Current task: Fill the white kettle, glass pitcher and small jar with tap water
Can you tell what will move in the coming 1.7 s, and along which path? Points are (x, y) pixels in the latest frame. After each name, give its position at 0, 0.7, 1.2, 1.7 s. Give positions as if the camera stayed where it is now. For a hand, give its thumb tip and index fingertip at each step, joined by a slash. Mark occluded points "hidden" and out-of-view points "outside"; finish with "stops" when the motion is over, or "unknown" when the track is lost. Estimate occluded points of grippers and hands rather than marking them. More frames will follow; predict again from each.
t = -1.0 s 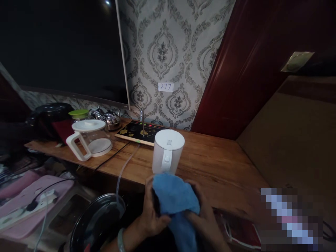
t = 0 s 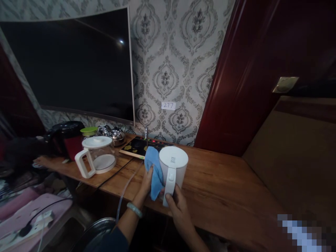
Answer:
white electric kettle: (172, 172) (188, 178) (192, 176) (210, 171)
blue cloth: (154, 172) (165, 183) (173, 193) (189, 186)
left hand: (153, 162)/(156, 163) (164, 171)/(166, 171) (171, 182)/(172, 182) (192, 174)/(191, 175)
right hand: (166, 192)/(163, 184) (201, 183)/(202, 190) (210, 176)/(211, 188) (232, 171)/(230, 178)

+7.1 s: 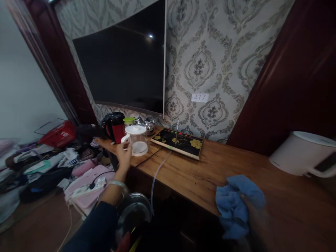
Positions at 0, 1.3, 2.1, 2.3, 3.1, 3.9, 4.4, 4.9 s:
blue cloth: (236, 203) (235, 200) (237, 201) (238, 200) (236, 179) (231, 170) stops
glass pitcher with white handle: (137, 141) (136, 145) (176, 159) (178, 158) (179, 158) (179, 158) (178, 156) (178, 155)
round white pitcher lid: (135, 130) (135, 131) (177, 144) (179, 144) (181, 144) (179, 142) (224, 162) (228, 172)
left hand: (132, 144)/(132, 143) (128, 145)/(125, 151) (168, 159)/(165, 165) (170, 157)/(167, 164) (174, 157)/(173, 162) (174, 158)/(173, 159) (174, 158)/(174, 157) (187, 164)/(185, 160)
right hand: (241, 194)/(244, 194) (240, 191)/(245, 193) (242, 192)/(243, 192) (241, 192)/(243, 191) (230, 159)/(235, 151) (183, 142)/(184, 141) (227, 160)/(228, 163) (211, 172)/(211, 163)

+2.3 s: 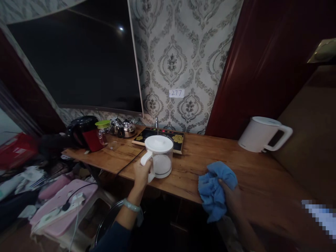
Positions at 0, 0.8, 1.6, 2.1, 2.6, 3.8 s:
blue cloth: (215, 188) (212, 170) (212, 178) stops
round white pitcher lid: (159, 143) (161, 143) (159, 142) (204, 153) (207, 162) (205, 163)
left hand: (151, 159)/(149, 167) (155, 158)/(155, 163) (155, 159)/(156, 160) (155, 159)/(156, 158) (169, 162)/(167, 159) (146, 156)/(149, 154)
right hand: (219, 178)/(220, 177) (207, 150)/(211, 141) (163, 141)/(164, 139) (205, 152)/(207, 153) (193, 165)/(192, 157) (173, 160)/(173, 154)

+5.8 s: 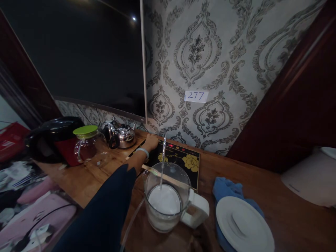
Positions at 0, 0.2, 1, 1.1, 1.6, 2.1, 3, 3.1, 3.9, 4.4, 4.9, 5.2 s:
glass pitcher with white handle: (167, 199) (167, 199) (164, 186) (164, 185) (166, 180) (166, 180) (165, 183) (164, 182) (162, 183) (163, 183) (163, 185) (164, 182)
left hand: (161, 142)/(159, 141) (156, 141)/(158, 140) (155, 222)/(143, 194) (159, 222)/(144, 195) (165, 217)/(146, 193) (165, 219)/(147, 194) (162, 218)/(146, 195) stops

